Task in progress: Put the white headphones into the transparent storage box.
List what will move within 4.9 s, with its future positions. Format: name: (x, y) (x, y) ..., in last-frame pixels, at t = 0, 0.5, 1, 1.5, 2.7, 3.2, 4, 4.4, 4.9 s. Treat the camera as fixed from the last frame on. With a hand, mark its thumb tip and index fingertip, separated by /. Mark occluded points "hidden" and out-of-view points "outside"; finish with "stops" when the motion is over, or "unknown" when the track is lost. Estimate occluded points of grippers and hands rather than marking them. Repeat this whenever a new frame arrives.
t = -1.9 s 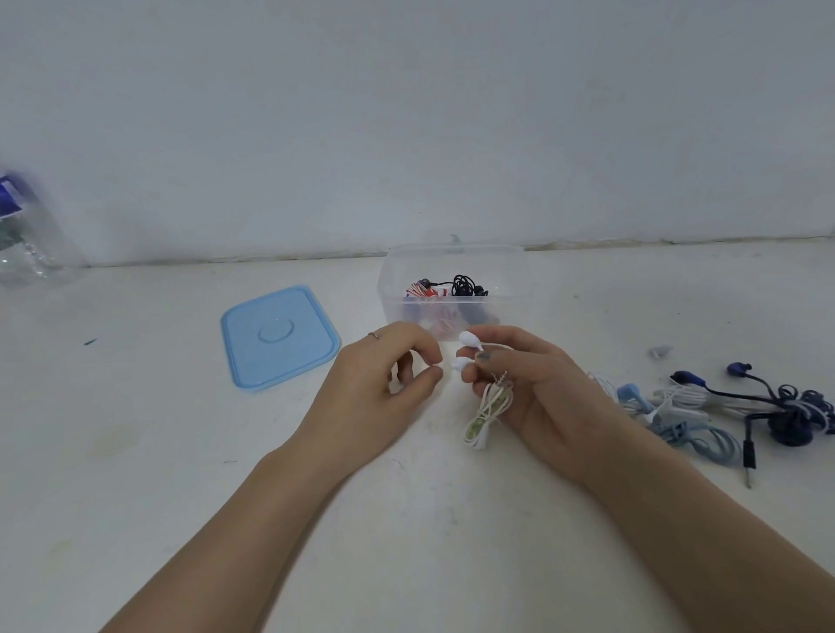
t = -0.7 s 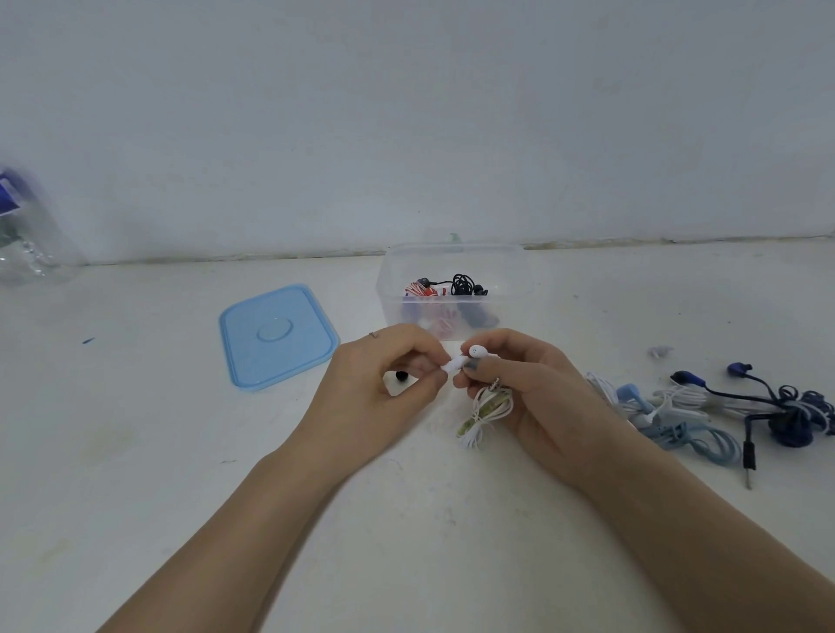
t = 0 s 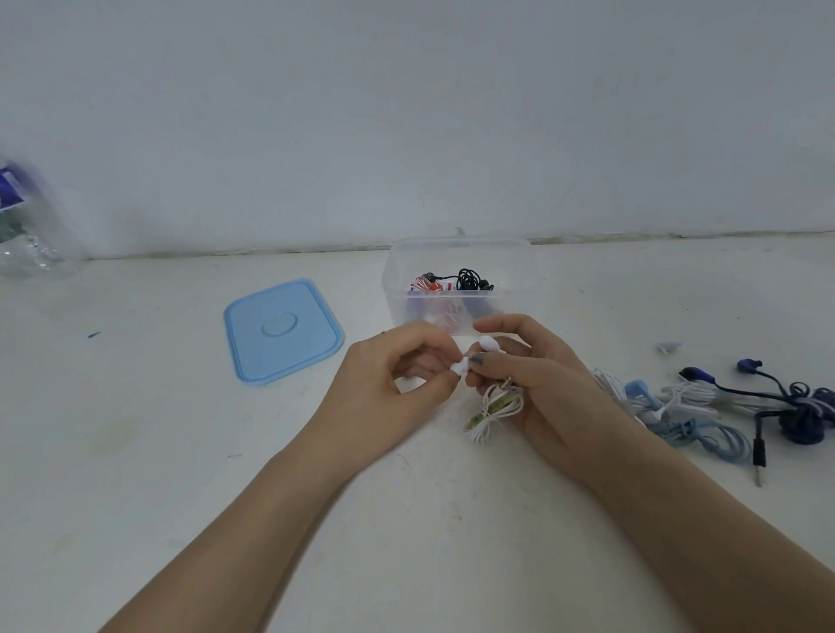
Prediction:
white earphones with yellowish tie: (496, 397) (501, 400) (497, 403) (497, 403) (489, 396) (468, 402) (494, 290) hidden hidden
white earphones with grey strap: (611, 385) (611, 385) (611, 385) (611, 385) (611, 385) (611, 385) (611, 385) (627, 426) (526, 369)
left hand: (451, 375)/(458, 365) (460, 372)/(461, 360) (455, 372)/(461, 360) (447, 371)/(455, 361) (456, 355)/(456, 352) (435, 360)/(447, 365) (434, 270)/(453, 270) (455, 382)/(462, 373) (490, 349)/(500, 361)
right hand: (470, 364)/(469, 327) (472, 369)/(466, 335) (470, 371)/(464, 341) (472, 369)/(465, 340) (472, 352)/(460, 343) (466, 389)/(451, 354) (513, 241)/(485, 244) (575, 385)/(574, 375) (508, 332)/(477, 327)

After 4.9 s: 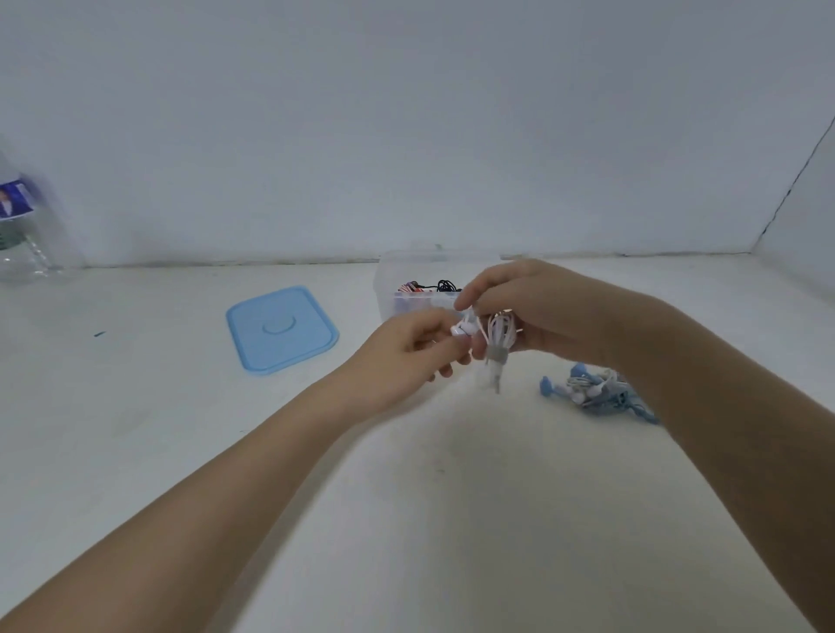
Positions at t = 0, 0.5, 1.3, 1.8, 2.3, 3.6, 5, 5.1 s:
white earphones with grey strap: (496, 343) (498, 401) (488, 414) (478, 418) (475, 416) (483, 409) (483, 422) (483, 427)
white silicone ear tip: hidden hidden (391, 383) (402, 365) (403, 365) (422, 356) hidden hidden
left hand: (467, 334)/(476, 343) (356, 316)/(381, 341) (383, 388)/(386, 383) (398, 367)/(388, 365) (396, 373)/(399, 363) (413, 365)/(419, 352) (351, 384)/(345, 385) (350, 393)/(345, 387)
right hand: (482, 319)/(457, 316) (428, 344)/(414, 344) (423, 374)/(400, 367) (417, 356)/(411, 364) (417, 356)/(415, 360) (429, 350)/(427, 353) (418, 360)/(409, 374) (416, 370)/(409, 378)

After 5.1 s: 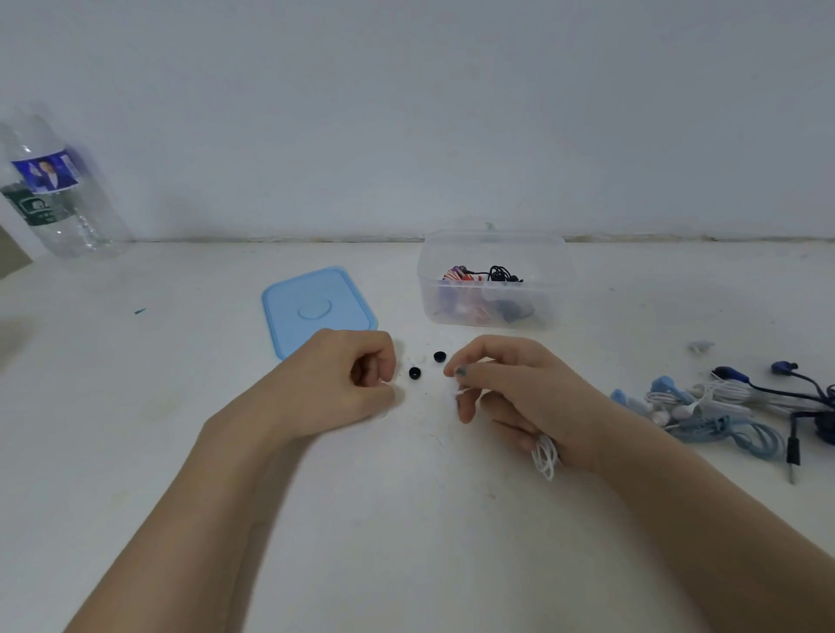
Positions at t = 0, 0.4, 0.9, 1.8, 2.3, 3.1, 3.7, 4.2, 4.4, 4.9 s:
white earphones with grey strap: (544, 452) (558, 457) (551, 443) (555, 434) (553, 434) (550, 433) (563, 431) stops
white silicone ear tip: (397, 384) (403, 382) (404, 376) (458, 360) (461, 363) (462, 361) (475, 362) stops
left hand: (387, 392)/(382, 386) (393, 389)/(403, 382) (395, 380)/(401, 378) (456, 369)/(444, 365) (455, 373)/(448, 365) (454, 367)/(464, 354) (471, 375)/(470, 361) (475, 375)/(472, 358) (477, 369)/(473, 354) (471, 367)/(474, 356)
right hand: (464, 373)/(454, 381) (473, 388)/(468, 395) (468, 371)/(462, 371) (487, 359)/(458, 346) (481, 351)/(473, 356) (477, 349)/(472, 357) (486, 351)/(493, 355) (485, 351)/(498, 356) stops

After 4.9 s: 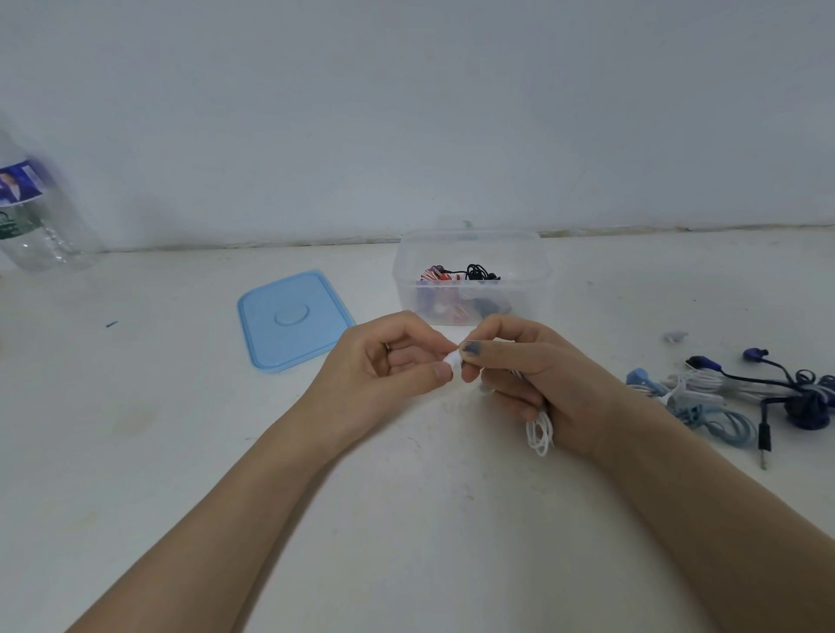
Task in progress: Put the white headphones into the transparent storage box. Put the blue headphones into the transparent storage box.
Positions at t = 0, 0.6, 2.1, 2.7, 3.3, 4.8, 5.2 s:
white earphones with grey strap: (539, 431) (541, 429) (533, 425) (530, 353) (478, 281) stops
light blue earphones: (702, 419) (702, 419) (702, 419) (702, 419) (702, 419) (653, 435) (627, 412)
left hand: (445, 369)/(448, 358) (451, 363)/(450, 352) (449, 346)/(449, 350) (408, 267)/(425, 289) (458, 244)/(456, 238) (594, 439)/(580, 384) (560, 383)/(558, 413)
right hand: (462, 350)/(474, 357) (464, 350)/(469, 357) (461, 343)/(455, 353) (458, 286)/(456, 290) (509, 219)/(490, 208) (590, 330)/(570, 323) (564, 315)/(540, 304)

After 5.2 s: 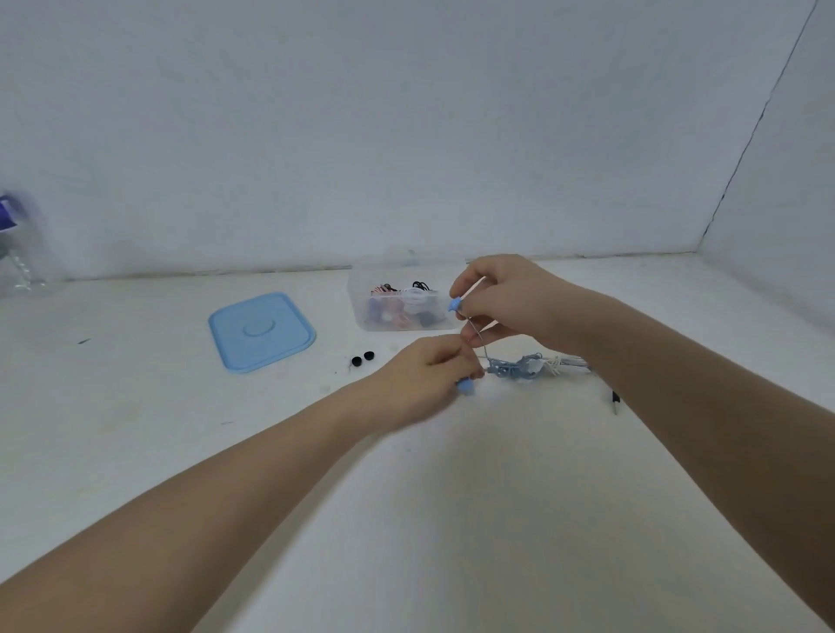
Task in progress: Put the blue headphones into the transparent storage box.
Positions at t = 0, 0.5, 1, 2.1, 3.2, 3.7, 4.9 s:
light blue earphones: (511, 368) (506, 373) (506, 372) (385, 387) (423, 385) stops
clear silicone ear tip: hidden hidden hidden hidden hidden (351, 365) (376, 346)
left hand: (473, 360)/(473, 383) (474, 340)/(464, 342) (469, 347)/(456, 346) (375, 319)/(375, 336) (347, 362)/(348, 359) (351, 370)/(353, 360) (376, 352)/(370, 346)
right hand: (473, 309)/(457, 302) (533, 343)/(507, 337) (555, 349)/(531, 348) (389, 341)/(388, 312) (380, 341)/(372, 339) (388, 340)/(379, 345) (410, 323)/(401, 322)

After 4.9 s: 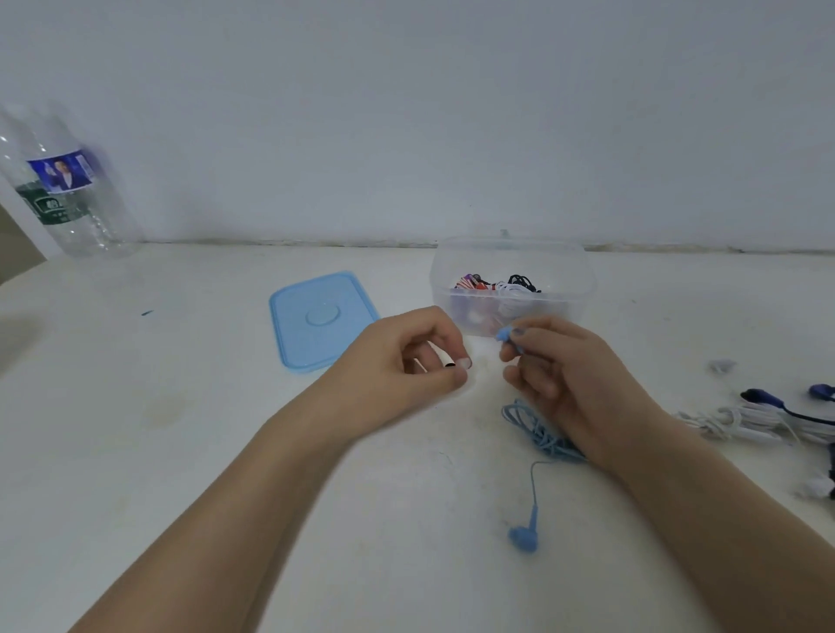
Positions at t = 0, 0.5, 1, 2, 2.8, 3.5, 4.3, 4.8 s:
clear silicone ear tip: (463, 364) (466, 366) (469, 366) (474, 366) (476, 363) (477, 363) (477, 356) (486, 352)
left hand: (462, 372)/(456, 363) (464, 379)/(463, 360) (467, 376)/(466, 364) (475, 377)/(470, 358) (476, 376)/(468, 359) (484, 372)/(478, 350) (478, 362)/(468, 356) (492, 366)/(488, 341)
right hand: (509, 336)/(498, 334) (491, 353)/(480, 354) (485, 357)/(480, 358) (488, 361)/(479, 363) (491, 361)/(489, 360) (489, 361)/(494, 361) (489, 357)/(489, 362) (498, 350)/(484, 354)

